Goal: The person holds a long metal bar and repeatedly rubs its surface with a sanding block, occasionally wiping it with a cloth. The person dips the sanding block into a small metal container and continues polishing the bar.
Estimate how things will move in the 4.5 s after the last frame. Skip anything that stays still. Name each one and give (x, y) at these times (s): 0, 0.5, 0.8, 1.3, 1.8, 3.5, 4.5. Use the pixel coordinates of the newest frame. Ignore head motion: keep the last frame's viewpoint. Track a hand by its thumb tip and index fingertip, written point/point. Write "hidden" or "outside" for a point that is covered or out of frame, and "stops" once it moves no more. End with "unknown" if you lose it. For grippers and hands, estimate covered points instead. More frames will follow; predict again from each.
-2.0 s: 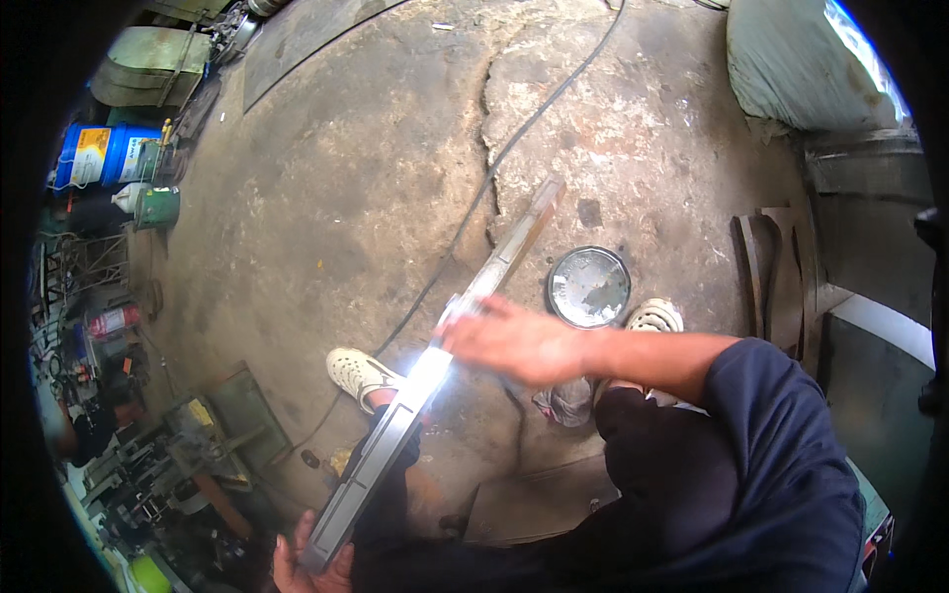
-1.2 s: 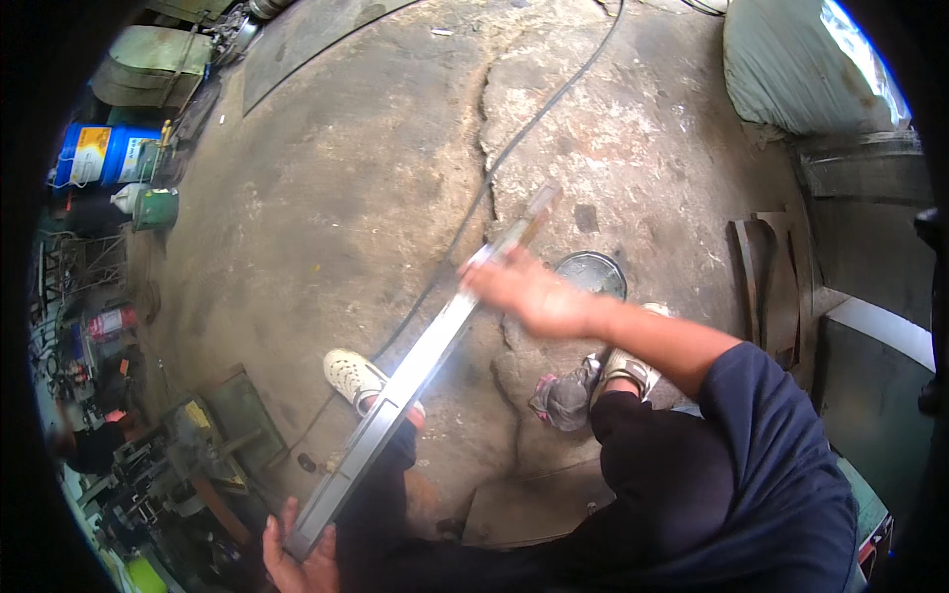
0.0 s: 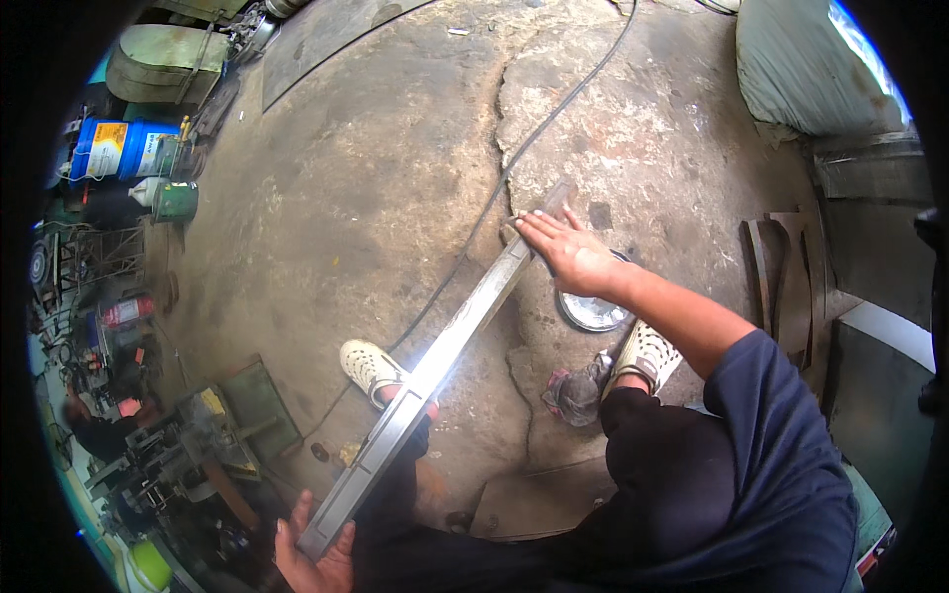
long shiny metal bar: (446, 350) (445, 348) (444, 350) (446, 346) (444, 347) (442, 341) (459, 299)
dark sanding block: (531, 224) (495, 254) (521, 229) (496, 252) (530, 218) (514, 238) (582, 185)
left hand: (269, 518)/(299, 491) (272, 514)/(294, 486) (278, 509)/(302, 482) (276, 508)/(300, 480) (278, 510)/(299, 484) (274, 497)/(299, 478) (295, 464)/(309, 461)
right hand: (546, 260)/(513, 230) (524, 293)/(478, 267) (549, 268)/(510, 235) (520, 293)/(482, 266) (551, 263)/(516, 222) (543, 265)/(514, 225) (564, 234)/(551, 190)

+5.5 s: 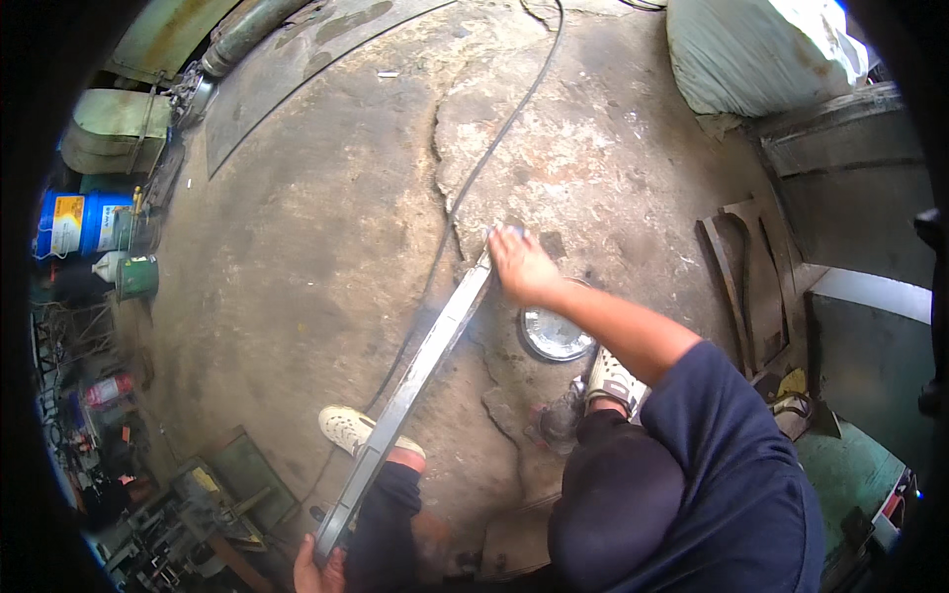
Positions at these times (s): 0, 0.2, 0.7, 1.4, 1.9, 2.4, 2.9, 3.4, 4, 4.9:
long shiny metal bar: (420, 371) (419, 369) (417, 371) (433, 369) (425, 372) (419, 371) (419, 367) (422, 364) (419, 379) (411, 398)
dark sanding block: (512, 234) (496, 251) (495, 254) (519, 228) (505, 238) (497, 241) (490, 256) (504, 238) (476, 274) (473, 264)
left hand: (303, 532)/(311, 532) (302, 533)/(310, 531) (299, 532)/(307, 529) (318, 555)/(333, 548) (304, 548)/(312, 543) (297, 542)/(306, 538) (297, 541)/(304, 536) (295, 542)/(303, 538) (299, 541)/(306, 538) (287, 558)/(291, 546)
right hand: (508, 267)/(500, 228) (505, 278)/(498, 237) (509, 279)/(493, 240) (519, 262)/(509, 225) (513, 268)/(502, 234) (502, 266)/(494, 236) (493, 280)/(482, 251) (500, 276)/(487, 242) (488, 323)/(465, 288) (494, 311)/(462, 281)

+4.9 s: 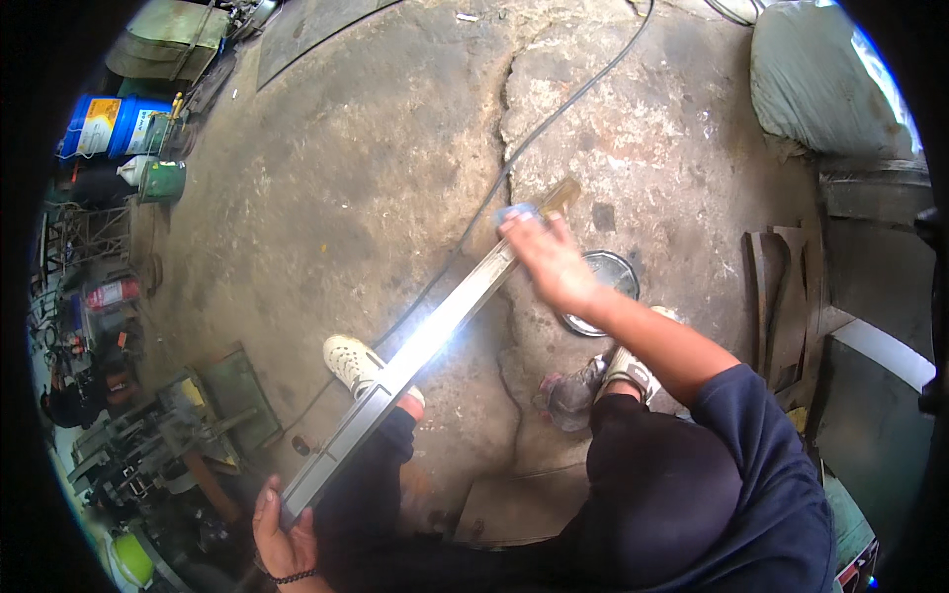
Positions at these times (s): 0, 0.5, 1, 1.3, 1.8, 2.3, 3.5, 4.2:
long shiny metal bar: (426, 342) (413, 333) (410, 321) (411, 312) (430, 306) (439, 301) (424, 326) (410, 343)
dark sanding block: (517, 218) (536, 212) (518, 225) (542, 207) (567, 193) (578, 184) (537, 212) (442, 296)
left hand: (263, 491)/(269, 479) (241, 485)/(242, 463) (239, 472)/(240, 452) (239, 469)/(241, 450) (272, 465)/(281, 469) (278, 466)/(287, 469) (278, 467)/(287, 466) (249, 490)/(259, 469)
right hand: (529, 270)/(504, 233) (538, 263)/(511, 224) (531, 269)/(508, 230) (548, 249)/(529, 204) (545, 234)/(535, 197) (556, 224)/(553, 186) (546, 240)/(538, 204) (490, 327)/(451, 294)

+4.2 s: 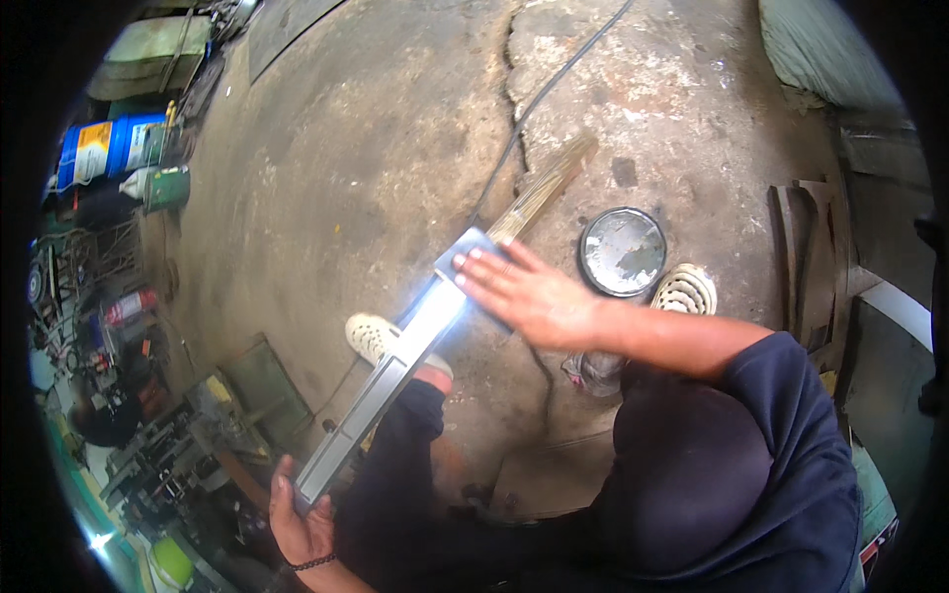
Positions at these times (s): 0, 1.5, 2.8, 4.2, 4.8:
long shiny metal bar: (436, 311) (440, 306) (439, 308) (441, 308) (451, 282)
dark sanding block: (467, 259) (552, 193) (530, 206) (500, 218) (602, 137)
left hand: (277, 477)/(287, 454) (258, 486)/(271, 458) (258, 490)/(273, 466) (250, 486)/(287, 468) (255, 464)/(284, 450)
right hand: (520, 289)/(477, 257) (555, 247)/(522, 211) (563, 242)/(528, 204) (540, 262)/(492, 231) (600, 186)/(568, 148)

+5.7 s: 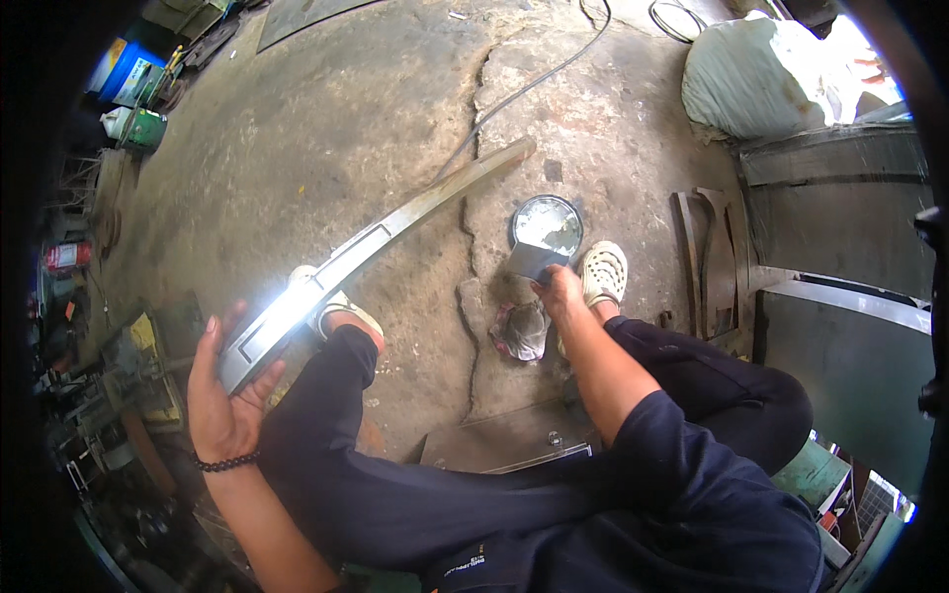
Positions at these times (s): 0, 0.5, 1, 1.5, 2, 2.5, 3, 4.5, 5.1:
long shiny metal bar: (360, 246) (366, 249) (341, 267) (344, 263) (326, 269) (355, 257) (388, 238) (404, 246) (406, 241)
gray and pink cloth: (520, 331) (507, 332) (517, 344) (464, 327) (198, 378) (313, 289) (306, 307) (494, 157) (580, 130)
left hand: (206, 320)/(240, 311) (208, 326)/(236, 315) (212, 326)/(242, 308) (190, 318)/(254, 303) (165, 335)/(239, 289) (165, 353)/(246, 312) (214, 337)/(252, 324) (224, 374)/(233, 365) (220, 363)/(228, 354)
right hand: (543, 265)/(544, 261) (510, 322)/(547, 299) (532, 345)/(533, 320) (485, 347)/(471, 311) (235, 385)/(187, 367) (335, 297)/(309, 278) (332, 335)/(292, 310) (507, 180)/(492, 155) (601, 124)/(599, 118)

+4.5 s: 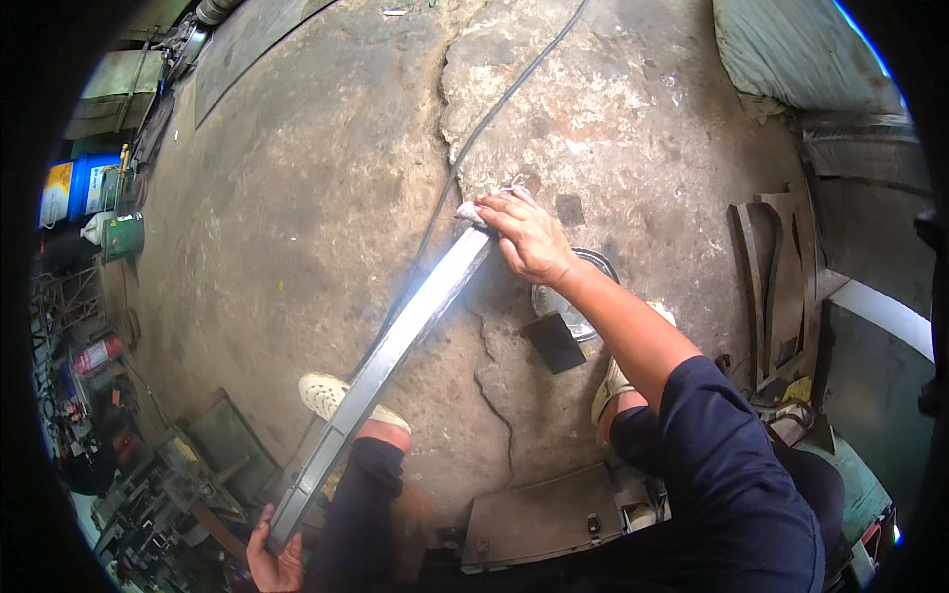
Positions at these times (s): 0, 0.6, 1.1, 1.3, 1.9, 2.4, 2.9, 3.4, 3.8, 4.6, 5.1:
long shiny metal bar: (405, 329) (408, 318) (415, 305) (423, 293) (406, 320) (405, 318) (408, 314) (402, 321) (373, 329) (363, 348) (368, 351)
dark sanding block: (555, 342) (555, 342) (555, 342) (555, 342) (555, 342) (555, 342) (555, 342) (555, 342) (555, 342) (581, 309) (571, 283)
gray and pink cloth: (483, 212) (598, 139) (388, 318) (394, 312) (526, 158) (536, 155) (537, 160) (592, 161) (647, 213) (656, 230) (656, 230)
left hand: (262, 522)/(267, 504) (255, 511)/(260, 493) (251, 512)/(255, 494) (251, 512)/(254, 494) (247, 512)/(250, 493) (243, 512)/(244, 492) (244, 515)/(243, 494) (243, 513)/(243, 491) (237, 514)/(235, 490) stops
right hand: (509, 238)/(479, 210) (626, 125)/(622, 111) (399, 365)/(374, 331) (427, 352)/(388, 328) (553, 191)/(522, 157) (553, 196)/(537, 163) (555, 190)/(532, 168) (610, 188)/(590, 173) (638, 220)/(655, 205) (597, 327)/(594, 304) (580, 312)/(582, 283)

